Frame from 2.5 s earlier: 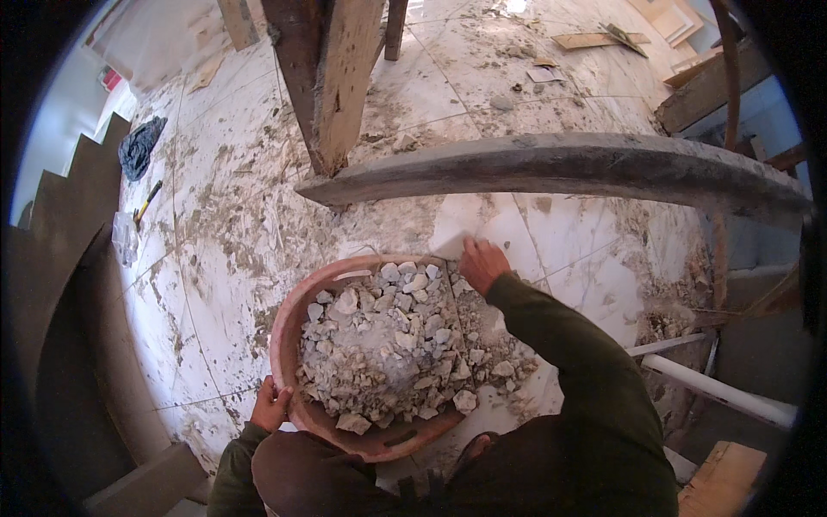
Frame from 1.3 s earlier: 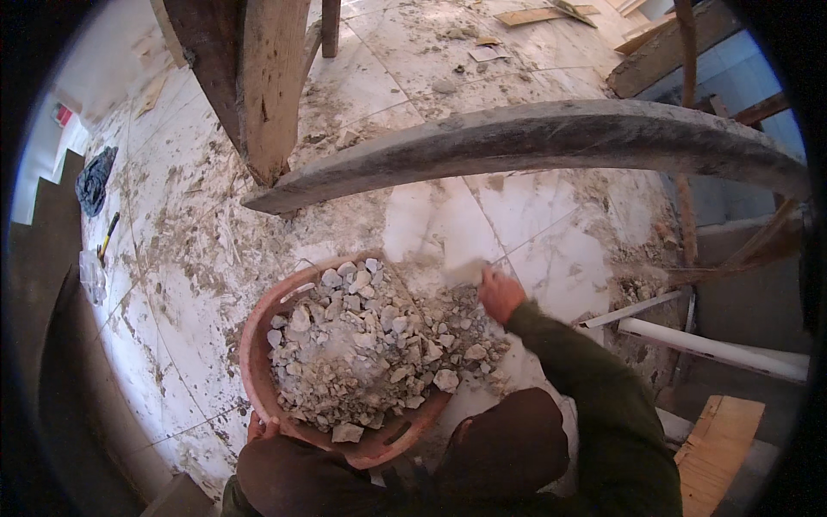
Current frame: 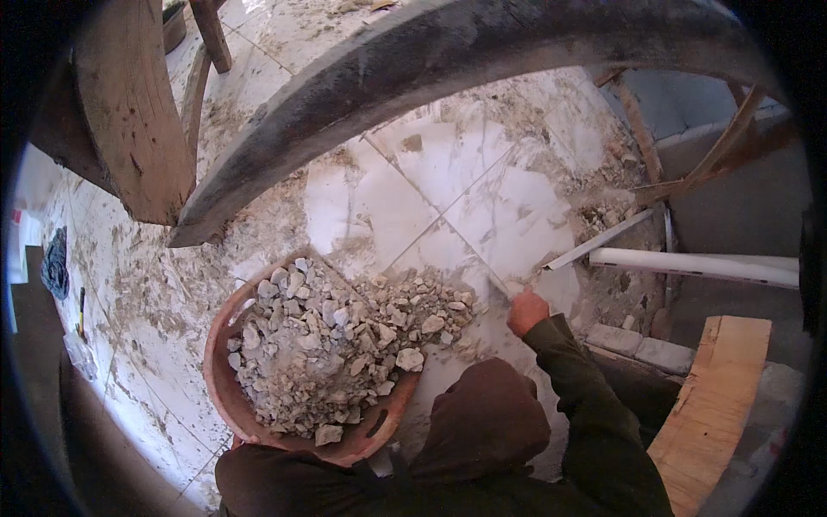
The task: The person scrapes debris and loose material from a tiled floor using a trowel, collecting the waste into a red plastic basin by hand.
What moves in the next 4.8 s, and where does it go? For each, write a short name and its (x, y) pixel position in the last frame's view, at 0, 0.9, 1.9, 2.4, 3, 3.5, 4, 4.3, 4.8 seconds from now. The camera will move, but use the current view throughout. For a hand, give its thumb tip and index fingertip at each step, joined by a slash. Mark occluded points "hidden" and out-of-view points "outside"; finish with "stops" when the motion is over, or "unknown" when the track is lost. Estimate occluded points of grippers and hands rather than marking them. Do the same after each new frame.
metal scraper trowel: (513, 290) (443, 302) (366, 238) (435, 271) (521, 323) (446, 323) (361, 352) (393, 247) (447, 295)
pile of concrete rubble: (429, 310) (423, 308) (437, 329) (437, 329) (437, 329) (430, 314) (338, 362) (422, 342) (422, 342)
left hand: (262, 433)/(259, 431) (448, 300)/(413, 267) (300, 342)/(267, 343) (359, 316)/(339, 306) (436, 303)/(408, 280) (443, 319)/(426, 295) (346, 358)/(321, 344) (391, 362)/(361, 342) (412, 371)/(411, 345)
right hand: (514, 310)/(520, 304) (454, 305)/(459, 301) (395, 239)/(396, 233) (460, 277)/(460, 271) (548, 330)/(548, 323) (453, 329)/(453, 322) (393, 350)/(387, 340) (437, 260)/(438, 255) (474, 306)/(474, 299)

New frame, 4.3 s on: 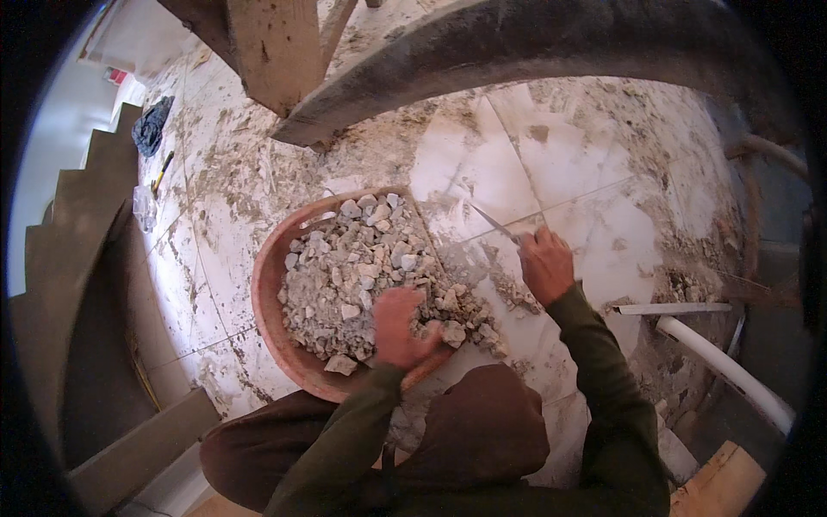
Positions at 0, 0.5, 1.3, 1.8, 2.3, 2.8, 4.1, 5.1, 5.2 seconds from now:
metal scraper trowel: (488, 220) (518, 289) (487, 291) (571, 326) (510, 323) (429, 309) (512, 265) (515, 269) (506, 269)
pile of concrete rubble: (465, 317) (465, 317) (474, 321) (502, 324) (494, 315) (378, 324) (392, 343) stops
left hand: (437, 325)/(419, 293) (450, 346)/(463, 322) (439, 337)/(438, 310) (489, 351)/(487, 299) (498, 326)/(503, 291) (376, 348)/(373, 299) (423, 307)/(438, 291) (417, 289)/(431, 260) (401, 280)/(417, 266)
right hand: (524, 251)/(527, 246) (538, 312)/(540, 305) (496, 329)/(498, 321) (594, 347)/(595, 342) (524, 332)/(527, 325) (467, 325)/(467, 314) (540, 291)/(544, 285) (542, 292)/(550, 289) (535, 295)/(543, 291)

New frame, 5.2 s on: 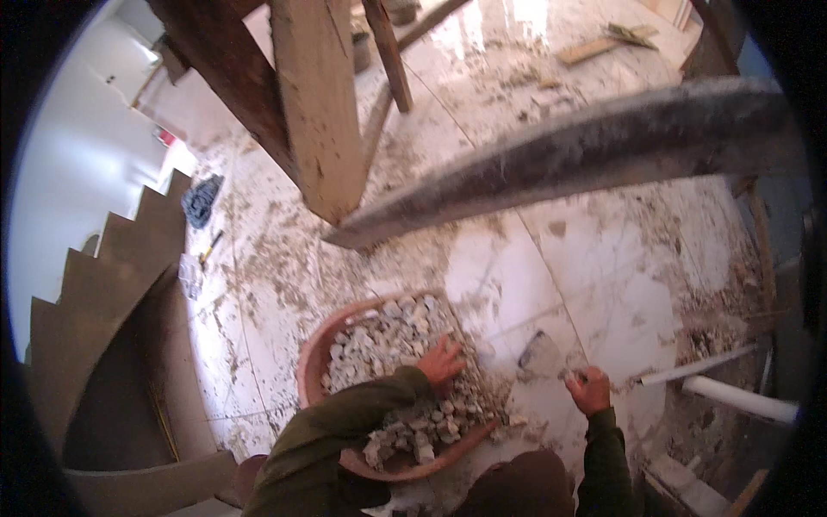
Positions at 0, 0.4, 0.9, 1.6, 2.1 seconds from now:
metal scraper trowel: (543, 358) (550, 360) (552, 364) (540, 380) (531, 392)
left hand: (448, 370)/(463, 358) (413, 435)/(421, 426) (510, 382)/(504, 360) (525, 415)/(525, 382) (529, 398)/(528, 374)
right hand: (569, 380)/(576, 375) (573, 385)/(579, 379) (563, 391)/(573, 391) (544, 482)/(547, 481) (537, 419)/(543, 414)

